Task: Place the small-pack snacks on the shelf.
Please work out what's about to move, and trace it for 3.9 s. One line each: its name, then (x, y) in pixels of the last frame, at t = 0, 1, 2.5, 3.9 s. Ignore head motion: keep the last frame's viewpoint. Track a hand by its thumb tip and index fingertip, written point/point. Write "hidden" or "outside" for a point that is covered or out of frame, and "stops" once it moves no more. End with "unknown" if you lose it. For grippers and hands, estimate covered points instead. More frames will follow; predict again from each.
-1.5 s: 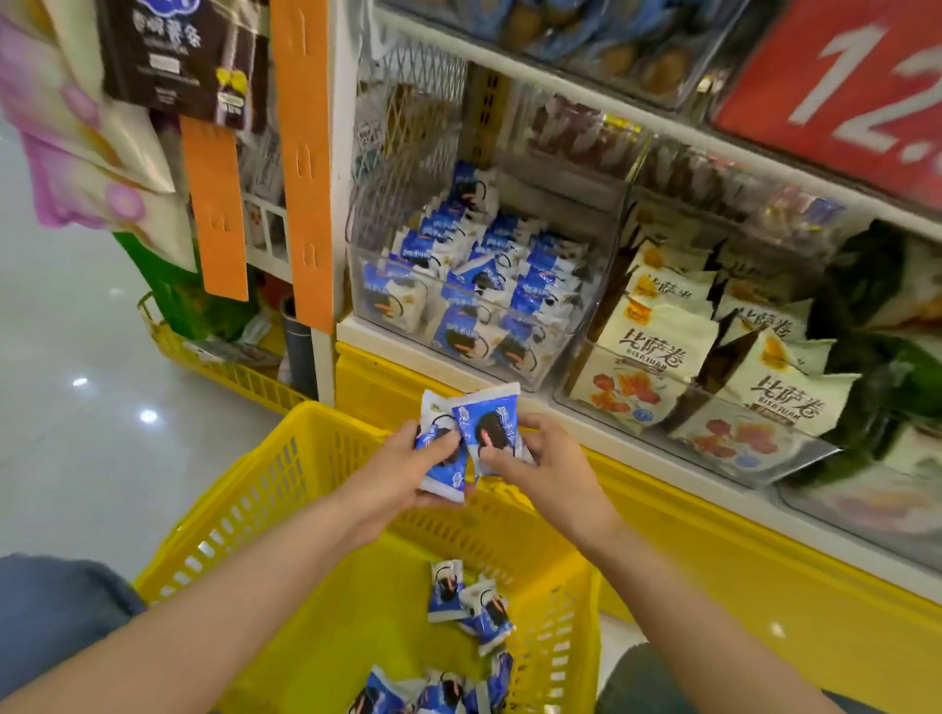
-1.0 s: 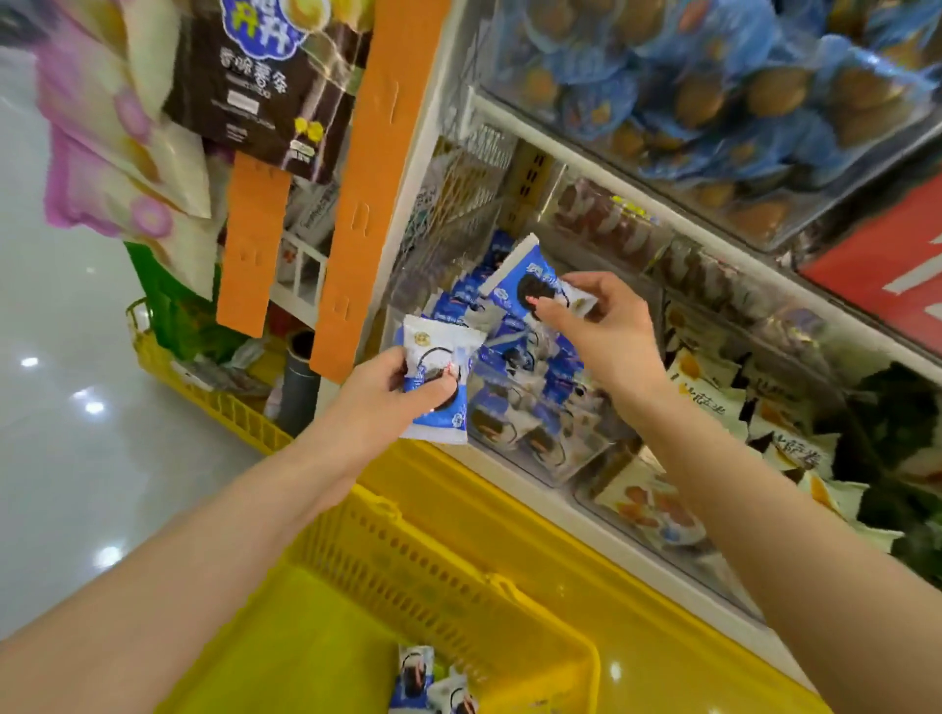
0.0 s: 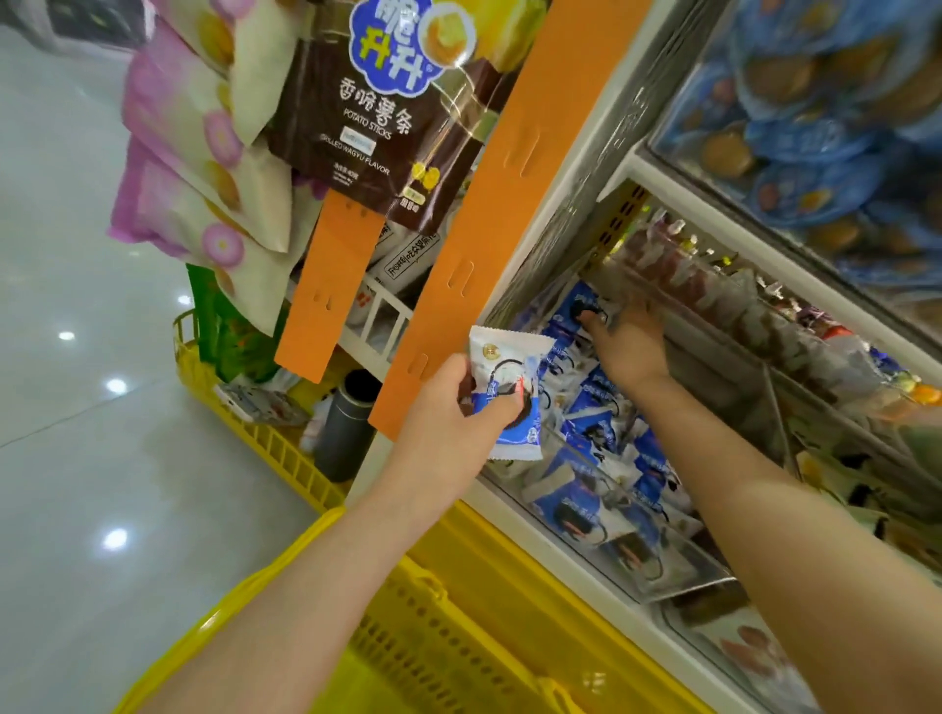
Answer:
small blue-white cookie packet: (508, 393) (582, 548) (612, 385) hidden
left hand: (522, 388)/(517, 376) (574, 539)/(601, 476) (556, 431)/(558, 417) outside
right hand: (585, 309)/(624, 291) (596, 571)/(601, 532) (626, 356)/(621, 341) outside

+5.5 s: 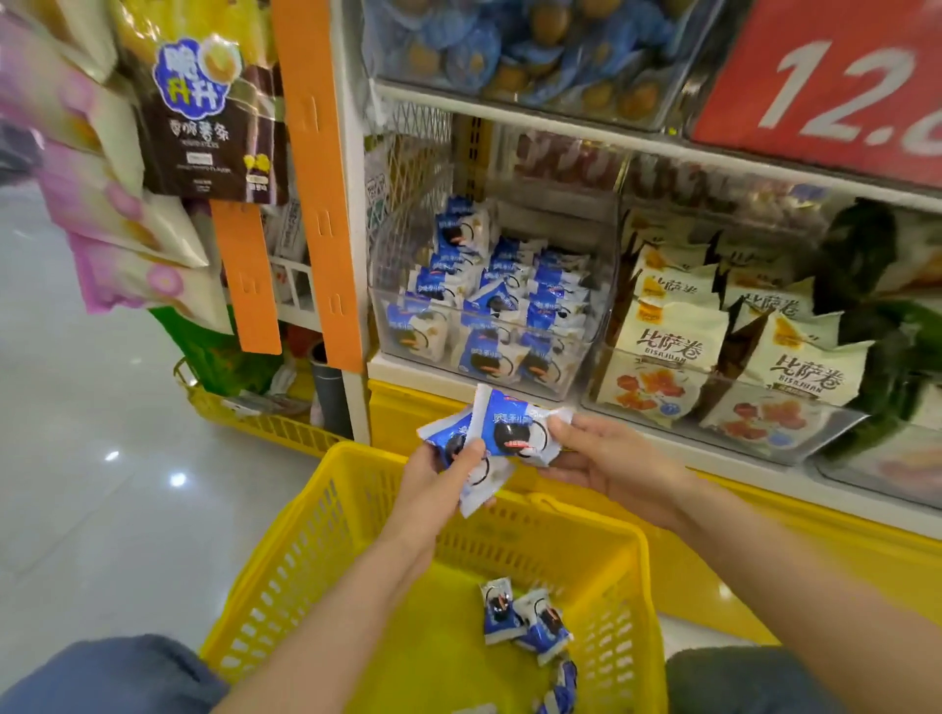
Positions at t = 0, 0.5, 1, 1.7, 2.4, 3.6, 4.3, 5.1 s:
small blue-white cookie packet: (517, 428) (504, 236) (515, 225) (497, 230) hidden hidden hidden hidden
small blue-white cookie packet: (462, 455) (414, 350) (398, 291) (408, 277) (504, 257) (503, 237) (515, 238) (515, 238)
small blue-white cookie packet: (542, 620) (542, 620) (542, 620) (542, 620) (542, 620) (542, 620) (542, 620) (523, 616)
left hand: (483, 442)/(472, 428) (424, 334)/(421, 319) (402, 277)/(386, 260) (415, 281)/(393, 254) (447, 275)/(430, 235) (439, 295)/(452, 304) (382, 449)/(385, 432) (291, 504)/(289, 486)
right hand: (541, 422)/(518, 423) (514, 238)/(519, 249) (531, 216)/(534, 217) (500, 201)/(515, 201) (494, 246)/(498, 248) (490, 212)/(503, 219) (504, 502)/(499, 487) (510, 623)/(528, 605)

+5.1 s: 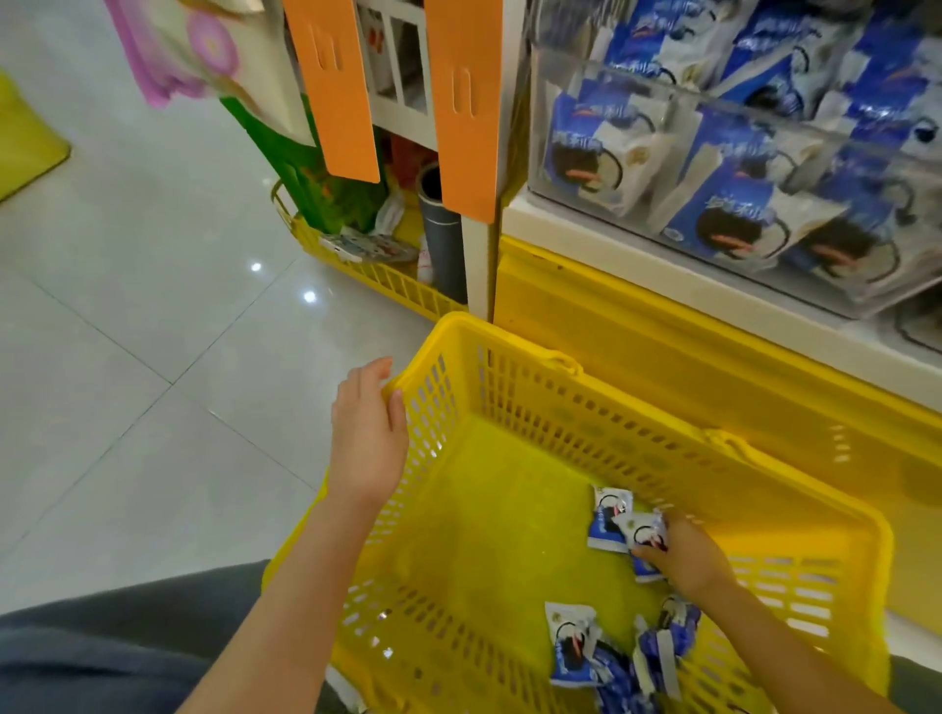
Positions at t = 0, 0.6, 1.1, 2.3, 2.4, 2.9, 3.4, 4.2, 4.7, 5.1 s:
small blue-white cookie packet: (645, 540) (543, 500) (517, 491) (595, 448) (612, 423) (633, 185) (567, 60) (652, 83) (863, 27) (902, 15)
small blue-white cookie packet: hidden (681, 562) (657, 547) (698, 464) (738, 459) (921, 74) outside stops
left hand: (392, 386)/(390, 363) (557, 482)/(559, 465) (528, 478)/(528, 464) (623, 435)/(600, 403) (634, 412)/(615, 370) (653, 157)/(645, 95) (589, 44)/(553, 15) (650, 72)/(632, 55) (811, 108)/(784, 89) (915, 38)/(935, 1)
right hand: (628, 546)/(652, 530) (553, 494)/(539, 508) (658, 545)/(677, 528) (701, 429)/(693, 473) (743, 420)/(740, 474) outside/(913, 107) outside outside (849, 60)/(861, 65) (838, 122)/outside

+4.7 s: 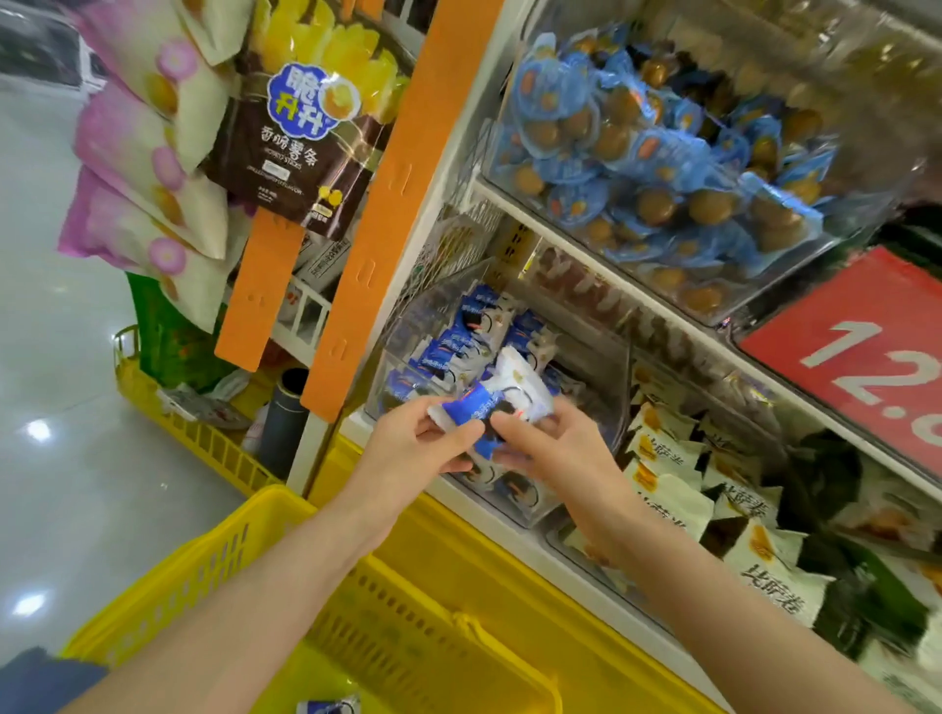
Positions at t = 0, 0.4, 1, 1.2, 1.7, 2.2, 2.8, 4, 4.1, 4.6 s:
small blue-white cookie packet: (496, 402) (504, 404) (580, 356) (578, 361) (576, 365) stops
left hand: (481, 424)/(479, 410) (509, 411)/(514, 402) (459, 389)/(457, 400) (458, 390)/(455, 399) (456, 389)/(448, 396) (450, 409)/(453, 376) outside outside outside (421, 690)/(435, 698)
right hand: (490, 412)/(507, 409) (491, 431)/(498, 386) (579, 363)/(596, 347) (574, 357)/(586, 343) (570, 370)/(578, 359) (493, 441)/(499, 409) outside outside outside outside/(428, 689)

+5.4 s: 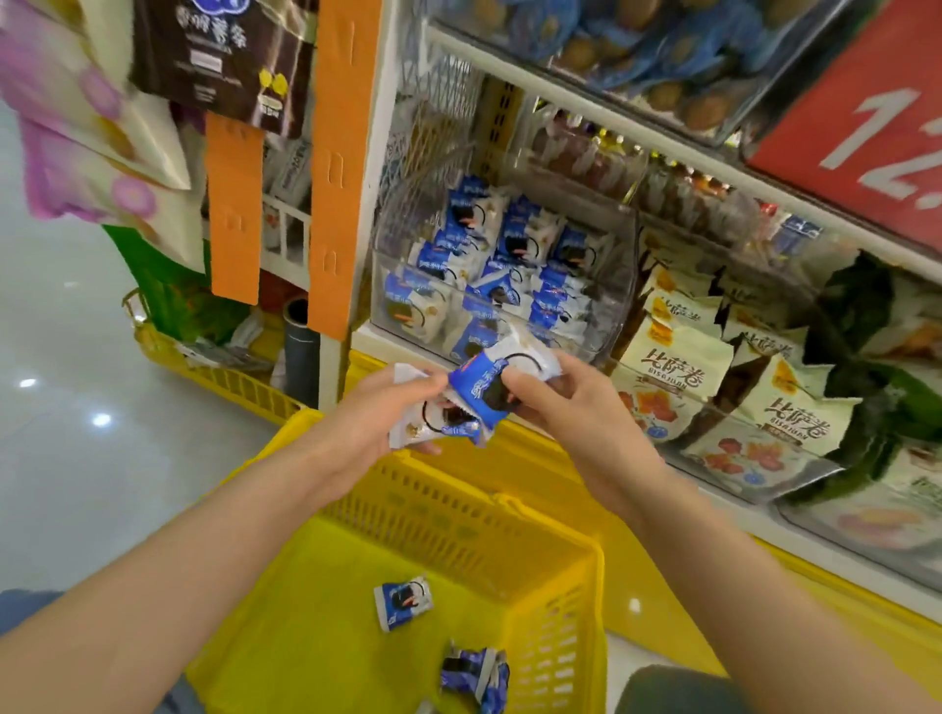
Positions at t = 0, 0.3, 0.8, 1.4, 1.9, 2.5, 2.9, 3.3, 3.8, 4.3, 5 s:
small blue-white cookie packet: (502, 374) (516, 248) (459, 211) (465, 186) (476, 211) (468, 219) stops
small blue-white cookie packet: (436, 412) (399, 309) (346, 259) (344, 263) (360, 264) (376, 269) (442, 277) (464, 289) (524, 234) (515, 247) (520, 247)
left hand: (451, 377)/(463, 382) (415, 303)/(412, 291) (362, 251)/(359, 244) (356, 255)/(350, 245) (368, 255)/(362, 248) (389, 255)/(384, 247) (434, 278)/(428, 266) (464, 279)/(465, 221) (449, 268)/(451, 285) (449, 269)/(450, 285) (465, 386)/(476, 365)
right hand: (501, 371)/(503, 362) (512, 236)/(535, 224) (457, 209)/(474, 192) (460, 178)/(482, 184) (474, 221)/(500, 218) (409, 223)/(398, 215) (441, 292)/(450, 271) (461, 309)/(460, 266) (520, 238)/(537, 214) (514, 245)/(528, 224) (518, 452)/(515, 426)

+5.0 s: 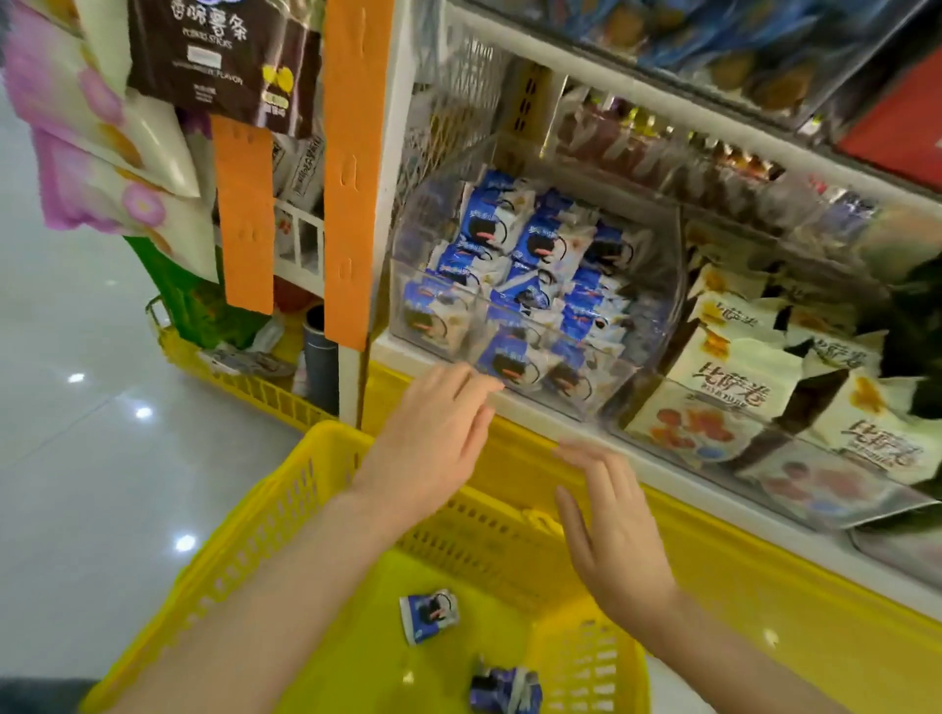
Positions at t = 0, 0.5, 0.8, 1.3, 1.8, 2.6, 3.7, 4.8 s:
small blue-white cookie packet: (428, 615) (428, 615) (437, 612) (434, 634) (419, 600) (359, 611) (413, 445) (389, 310)
small blue-white cookie packet: (495, 689) (495, 689) (487, 682) (495, 615) (461, 589) (442, 580) (490, 380) (461, 213)
left hand: (492, 405)/(504, 381) (423, 588)/(424, 569) (432, 607)/(426, 583) (446, 625)/(436, 610) (426, 573)/(413, 564) (369, 585)/(364, 595) (425, 379)/(431, 377) (396, 294)/(390, 274)
right hand: (552, 479)/(548, 447) (495, 663)/(501, 630) (478, 697)/(488, 653) (486, 633)/(494, 591) (493, 602)/(490, 570) (450, 584)/(452, 597) (483, 372)/(489, 357) (466, 180)/(466, 178)

